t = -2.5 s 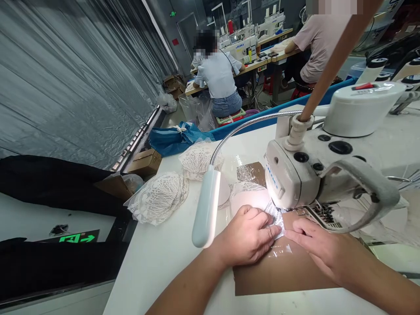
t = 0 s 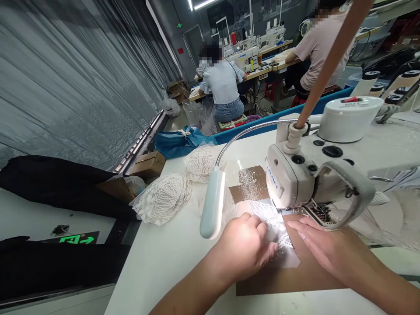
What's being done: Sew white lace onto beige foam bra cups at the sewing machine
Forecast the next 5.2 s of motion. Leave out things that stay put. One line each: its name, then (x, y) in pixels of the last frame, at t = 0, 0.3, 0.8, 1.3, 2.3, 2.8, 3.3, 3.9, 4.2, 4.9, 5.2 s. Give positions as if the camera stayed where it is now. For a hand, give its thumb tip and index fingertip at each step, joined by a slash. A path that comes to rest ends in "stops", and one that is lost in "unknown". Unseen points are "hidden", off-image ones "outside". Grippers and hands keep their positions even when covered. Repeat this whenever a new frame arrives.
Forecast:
beige foam bra cup with white lace: (262, 219) (260, 214) (258, 209) (247, 199) (239, 208) (282, 285) (283, 295) (283, 302) (286, 305) (291, 312) (296, 305)
black thread snips: (409, 280) (409, 280) (409, 280) (409, 280) hidden hidden hidden (305, 254) (302, 258) (298, 260) (309, 250)
left hand: (278, 246)/(265, 239) (285, 245)/(283, 232) (284, 241)/(283, 221) (266, 224)/(276, 212) (256, 219)/(261, 212) (274, 273)/(266, 228) (279, 259)/(275, 251) (283, 262)/(284, 256) (288, 269)/(287, 260) (289, 279)/(290, 262) (264, 273)/(272, 247)
right hand: (310, 231)/(287, 221) (309, 253)/(290, 253) (309, 247)/(293, 249) (308, 232)/(282, 219) unknown

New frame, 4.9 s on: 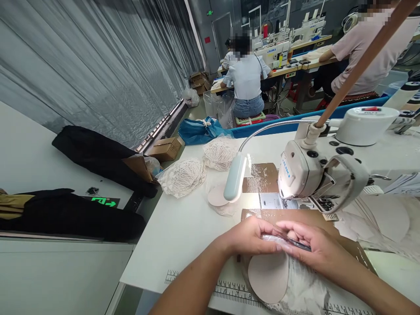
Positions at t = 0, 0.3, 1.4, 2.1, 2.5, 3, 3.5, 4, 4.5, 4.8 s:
beige foam bra cup with white lace: (281, 276) (287, 273) (297, 284) (301, 283) (305, 278) (313, 288) (315, 281) stops
beige foam bra cup with white lace: (220, 196) (220, 196) (220, 196) (220, 196) (241, 226) (243, 249) (252, 260) (257, 261) (258, 260) (253, 257)
black thread snips: (294, 242) (306, 238) (308, 246) (312, 234) (304, 272) (282, 228) (291, 228) (288, 235) (287, 235) (291, 238)
left hand: (284, 253)/(287, 243) (263, 245)/(273, 229) (289, 247)/(290, 246) (284, 247)/(274, 254) (247, 207)/(247, 200) (257, 221)/(258, 213) (277, 241)/(274, 239) (279, 243)/(276, 242) (279, 243)/(278, 242) (251, 237)/(256, 225)
right hand: (284, 240)/(275, 228) (291, 246)/(298, 247) (298, 249)/(289, 243) (299, 234)/(292, 226) (317, 273)/(311, 275) (269, 229)/(274, 236) (279, 230)/(273, 226) (279, 237)/(274, 236) (276, 233)/(270, 224) (279, 236)/(287, 250)

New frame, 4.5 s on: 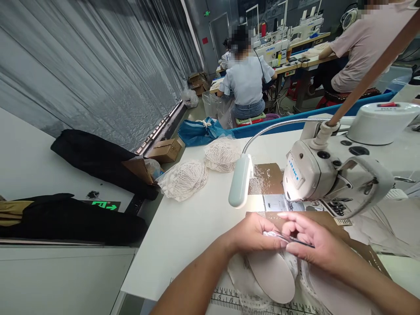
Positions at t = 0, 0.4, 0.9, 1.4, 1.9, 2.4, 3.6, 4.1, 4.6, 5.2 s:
beige foam bra cup with white lace: (333, 293) (333, 293) (333, 293) (333, 293) (333, 293) (333, 293) (246, 239) (214, 157) (221, 153) (221, 153)
beige foam bra cup with white lace: (269, 273) (264, 267) (270, 269) (271, 267) (272, 269) (272, 276) (199, 228) (175, 180) (181, 178) (181, 178)
black thread snips: (295, 240) (299, 244) (295, 235) (294, 235) (292, 237) (288, 239) (255, 247) hidden hidden hidden
left hand: (288, 249)/(286, 247) (257, 243)/(262, 229) (276, 247)/(276, 227) (284, 243)/(284, 240) (287, 247)/(281, 244) (291, 257)/(268, 251) (193, 222)/(198, 217) (191, 184)/(186, 169) (352, 313)/(371, 278) outside
right hand: (284, 238)/(277, 228) (287, 240)/(296, 255) (282, 236)/(287, 247) (293, 232)/(279, 223) (285, 236)/(279, 240) (282, 238)/(278, 244) (257, 233)/(244, 215) (224, 177)/(217, 167) (378, 279)/(339, 250) (413, 288)/(359, 241)

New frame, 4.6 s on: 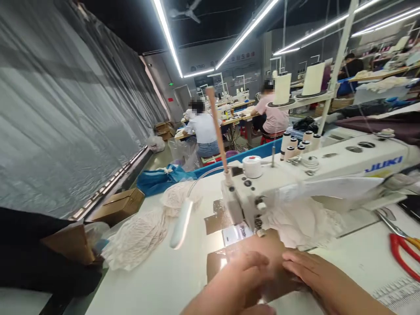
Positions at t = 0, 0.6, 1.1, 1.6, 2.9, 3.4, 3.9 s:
black thread snips: hidden hidden hidden (315, 254) hidden (322, 285) (322, 285)
beige foam bra cup with white lace: hidden hidden (309, 215) (312, 288) outside outside outside
beige foam bra cup with white lace: hidden hidden (317, 218) (339, 291) hidden hidden outside
left hand: outside/(282, 277) (313, 222)/(308, 205) (306, 223)/(309, 209) (309, 297)/(304, 282) (170, 291)/(170, 280) outside/(181, 300) outside
right hand: (309, 281)/(280, 265) (333, 278)/(295, 251) (329, 273)/(292, 243) (309, 277)/(299, 254) unknown

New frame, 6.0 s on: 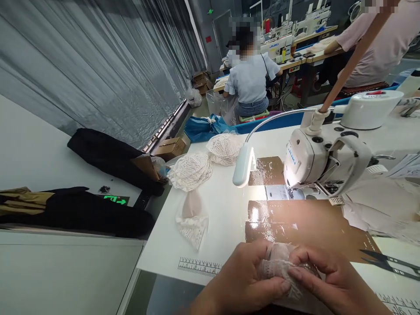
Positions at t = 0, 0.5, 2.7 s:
beige foam bra cup with white lace: (283, 276) (290, 278) (276, 201)
left hand: (288, 287)/(284, 264) (293, 288)/(282, 273) (302, 222)/(297, 222)
right hand: (286, 266)/(291, 280) (289, 259)/(300, 280) (316, 223)/(310, 231)

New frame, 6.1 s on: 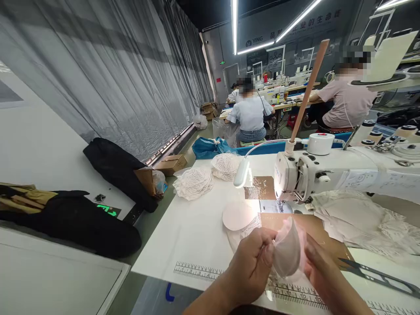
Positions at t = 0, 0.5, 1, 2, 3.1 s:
beige foam bra cup with white lace: (287, 251) (286, 261) (284, 271) (275, 258) (274, 267)
beige foam bra cup with white lace: (240, 224) (218, 221) (207, 225) stops
left hand: (273, 248)/(278, 254) (233, 237)/(231, 223) (243, 254)/(247, 257) (258, 246)/(265, 256) (275, 262)/(270, 255)

